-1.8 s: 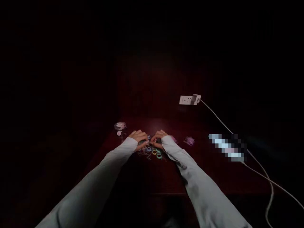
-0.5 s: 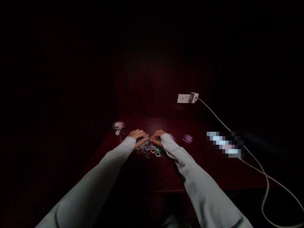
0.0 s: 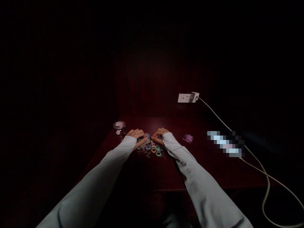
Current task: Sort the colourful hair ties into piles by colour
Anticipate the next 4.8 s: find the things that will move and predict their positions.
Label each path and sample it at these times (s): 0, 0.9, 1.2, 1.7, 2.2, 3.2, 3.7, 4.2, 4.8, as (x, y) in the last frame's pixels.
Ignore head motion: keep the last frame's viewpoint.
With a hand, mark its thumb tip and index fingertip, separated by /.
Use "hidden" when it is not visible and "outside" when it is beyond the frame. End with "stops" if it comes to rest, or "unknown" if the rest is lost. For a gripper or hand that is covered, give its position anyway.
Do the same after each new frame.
small pink hair tie: (152, 137) (151, 136) (152, 133) (155, 133) (169, 133) hidden hidden hidden hidden
right hand: (150, 137)/(152, 138) (149, 137)/(151, 138) (152, 132)/(150, 136) (154, 132)/(155, 134) (170, 131)/(171, 134) (164, 129)/(164, 131) (152, 137)/(151, 136) (153, 141)/(152, 141) (146, 145)/(145, 145)

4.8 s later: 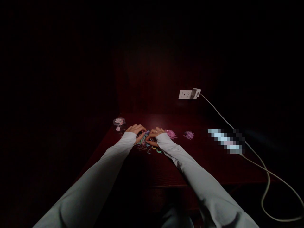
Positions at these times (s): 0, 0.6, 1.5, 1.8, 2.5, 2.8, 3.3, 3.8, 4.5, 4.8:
left hand: (143, 132)/(145, 132) (143, 134)/(145, 133) (146, 135)/(144, 137) (149, 141)/(142, 139) (146, 139)/(142, 139) (147, 138)/(143, 138) (146, 136)/(143, 137) (146, 132)/(146, 136) stops
right hand: (146, 142)/(146, 141) (145, 142)/(147, 142) (148, 137)/(150, 138) (151, 133)/(152, 135) (149, 136)/(150, 135) (149, 135)/(150, 136) (149, 134)/(151, 136) (147, 132)/(149, 134) (149, 129)/(150, 132) (149, 130)/(150, 132)

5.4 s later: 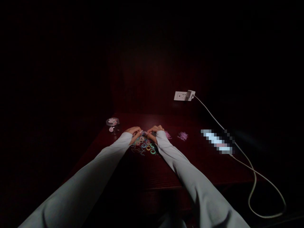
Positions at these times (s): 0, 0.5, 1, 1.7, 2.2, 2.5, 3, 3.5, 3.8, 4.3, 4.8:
small purple hair tie: (144, 132) (148, 134) (181, 130) hidden hidden hidden hidden hidden hidden hidden hidden
left hand: (141, 132)/(139, 135) (141, 132)/(140, 136) (141, 135)/(141, 136) (139, 134)/(139, 135) (139, 136)/(140, 135) stops
right hand: (144, 130)/(146, 135) (148, 133)/(148, 133) (184, 126)/(184, 130) (186, 131)/(187, 134) (144, 135)/(144, 132) (147, 141)/(146, 138) (141, 145)/(141, 143) (138, 146)/(140, 143) (140, 144)/(141, 143) (142, 139)/(144, 139) (145, 138)/(146, 138)

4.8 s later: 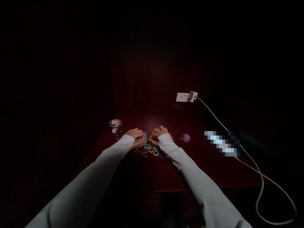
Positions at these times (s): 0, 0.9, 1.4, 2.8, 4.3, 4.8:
small purple hair tie: hidden (146, 135) (147, 136) (189, 135) hidden hidden
left hand: (143, 138)/(142, 140) (144, 134)/(142, 137) (144, 135)/(142, 138) (144, 136)/(142, 138) (135, 127)/(134, 137) (140, 132)/(137, 138)
right hand: (148, 139)/(149, 139) (147, 135)/(148, 137) (147, 136)/(148, 137) (190, 131)/(191, 135) (146, 137)/(146, 136) (150, 134)/(152, 137)

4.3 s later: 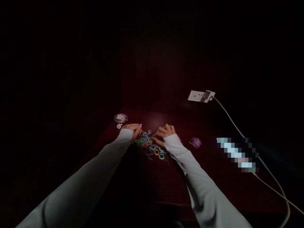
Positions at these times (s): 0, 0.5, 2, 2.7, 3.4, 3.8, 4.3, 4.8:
left hand: (141, 125)/(138, 135) (145, 131)/(141, 136) (146, 141)/(147, 136) (148, 138)/(146, 137) (149, 138)/(148, 138) (151, 140)/(148, 140) (150, 140)/(147, 141) (150, 138)/(147, 141)
right hand: (152, 137)/(151, 136) (156, 135)/(158, 138) (155, 144)/(154, 144) (156, 142)/(155, 142) (157, 144)/(155, 143) (157, 141)/(155, 140) stops

